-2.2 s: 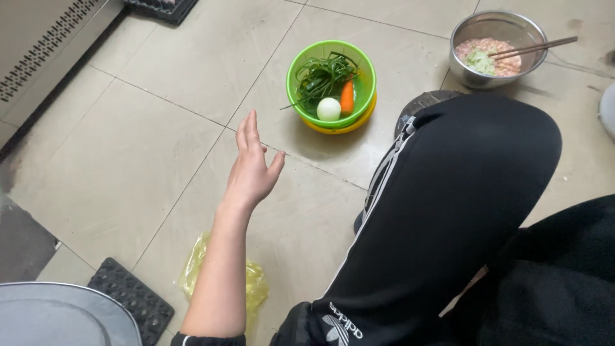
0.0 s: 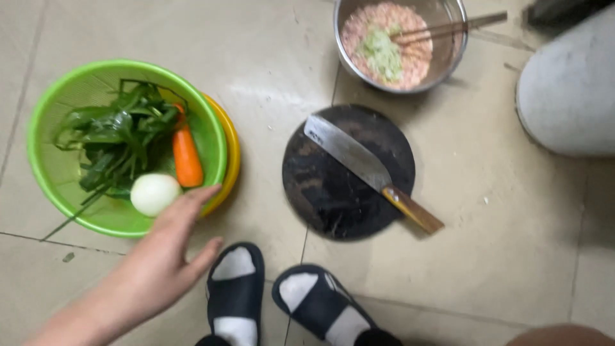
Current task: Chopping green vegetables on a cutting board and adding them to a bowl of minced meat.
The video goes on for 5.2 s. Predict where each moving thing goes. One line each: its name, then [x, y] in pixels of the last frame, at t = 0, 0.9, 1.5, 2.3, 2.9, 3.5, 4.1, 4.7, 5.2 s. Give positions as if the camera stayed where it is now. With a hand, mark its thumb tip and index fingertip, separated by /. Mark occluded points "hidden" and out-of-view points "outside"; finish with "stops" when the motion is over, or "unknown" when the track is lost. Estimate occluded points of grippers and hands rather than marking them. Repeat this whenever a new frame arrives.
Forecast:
kitchen knife with wooden handle: [370, 173] [378, 175] [376, 175] [451, 231] [390, 215] [380, 218] [377, 217] [457, 215] [477, 231]
bunch of green onion leaves: [120, 136] [157, 139] [84, 128] [347, 173] [350, 180] [355, 182] [352, 186] [361, 161] [375, 156]
left hand: [214, 247]/[212, 186] [171, 160]/[140, 139] [102, 138]/[93, 139] [342, 175]/[338, 169] [353, 211]/[326, 164] [345, 190]/[332, 168] [345, 204]/[335, 178] [325, 140]/[328, 130] [352, 157]/[354, 160]

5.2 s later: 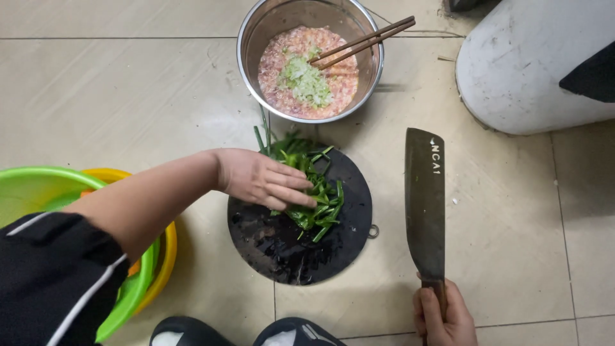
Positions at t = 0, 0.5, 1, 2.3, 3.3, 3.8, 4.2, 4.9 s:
kitchen knife with wooden handle: [428, 238] [424, 238] [379, 242] [334, 220] [306, 233] [319, 221] [320, 231] [318, 233]
bunch of green onion leaves: [303, 185] [303, 190] [311, 192] [278, 230] [266, 224] [271, 218] stops
left hand: [276, 194]/[279, 197] [281, 201]/[318, 219] [296, 207]/[330, 217] [280, 227]/[279, 218] [269, 224]/[263, 215] [285, 219]/[266, 188] [275, 212]/[258, 180] [277, 217]/[261, 180]
right hand: [426, 293]/[418, 278] [420, 291]/[412, 279] [383, 297]/[383, 288] [359, 277]/[359, 254] [330, 270]/[327, 243] [345, 265]/[339, 236] [352, 281]/[343, 244] [350, 279]/[339, 243]

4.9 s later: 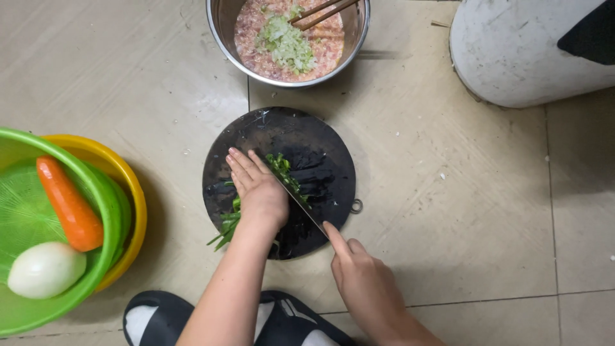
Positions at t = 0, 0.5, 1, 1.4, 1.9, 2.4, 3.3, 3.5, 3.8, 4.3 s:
kitchen knife with wooden handle: [306, 211] [303, 208] [293, 195] [301, 206] [295, 200] [292, 198] [309, 191] [328, 181] [331, 175] [331, 175]
left hand: [264, 194]/[248, 155] [265, 197]/[248, 155] [269, 200]/[248, 156] [268, 202]/[246, 156] [270, 203]/[244, 159] [268, 203]/[240, 159] [265, 205]/[240, 155] [278, 212]/[240, 157] stops
right hand: [336, 258]/[327, 222] [331, 251]/[322, 217] [323, 244]/[316, 210] [331, 253]/[322, 218] [326, 249]/[317, 213] [322, 246]/[313, 213] [335, 229]/[329, 197] [332, 208]/[330, 181] [301, 207]/[294, 189] [275, 196]/[265, 180]

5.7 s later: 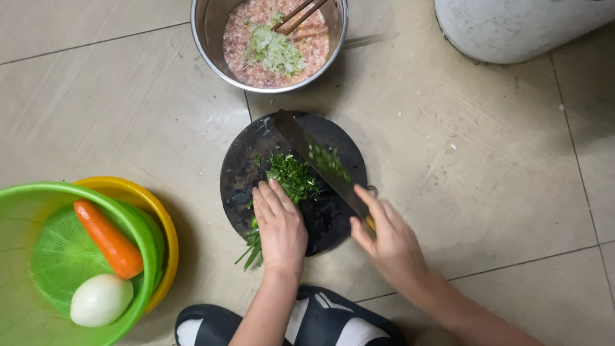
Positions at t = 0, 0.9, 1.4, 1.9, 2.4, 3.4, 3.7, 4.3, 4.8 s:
kitchen knife with wooden handle: [341, 185] [296, 197] [305, 203] [317, 207] [319, 212] [314, 208] [305, 197] [297, 193] [305, 188]
left hand: [293, 209]/[271, 183] [276, 199]/[273, 196] [275, 200]/[275, 197] [278, 198]/[278, 197] [279, 200]/[278, 196] [278, 205]/[271, 192] [283, 202]/[273, 185] [280, 203]/[278, 193] [284, 201]/[274, 192]
right hand: [358, 223]/[356, 189] [333, 233]/[320, 202] [340, 235]/[326, 205] [350, 247]/[337, 216] [354, 249]/[341, 218] [349, 246]/[336, 217] [338, 233]/[329, 209] [329, 225]/[319, 199] [327, 209]/[319, 199]

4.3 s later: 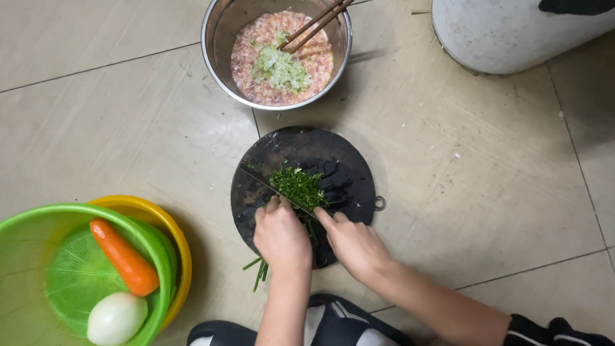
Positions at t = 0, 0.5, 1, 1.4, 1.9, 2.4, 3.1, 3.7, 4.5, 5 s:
kitchen knife with wooden handle: [300, 206] [308, 201] [308, 202] [308, 203] [300, 204] [313, 230] [309, 222] [317, 223] [312, 219] [309, 220]
left hand: [283, 216]/[281, 207] [287, 214]/[277, 206] [328, 244]/[281, 214] [283, 235]/[278, 209] [282, 217]/[270, 201] [274, 220]/[273, 210] stops
right hand: [333, 235]/[322, 210] [330, 220]/[321, 210] [331, 224]/[323, 210] [331, 225]/[323, 212] [327, 224]/[318, 212] [352, 266]/[339, 234] [346, 251]/[333, 223] [350, 252]/[336, 224] [348, 250]/[334, 222] [346, 250]/[331, 221]

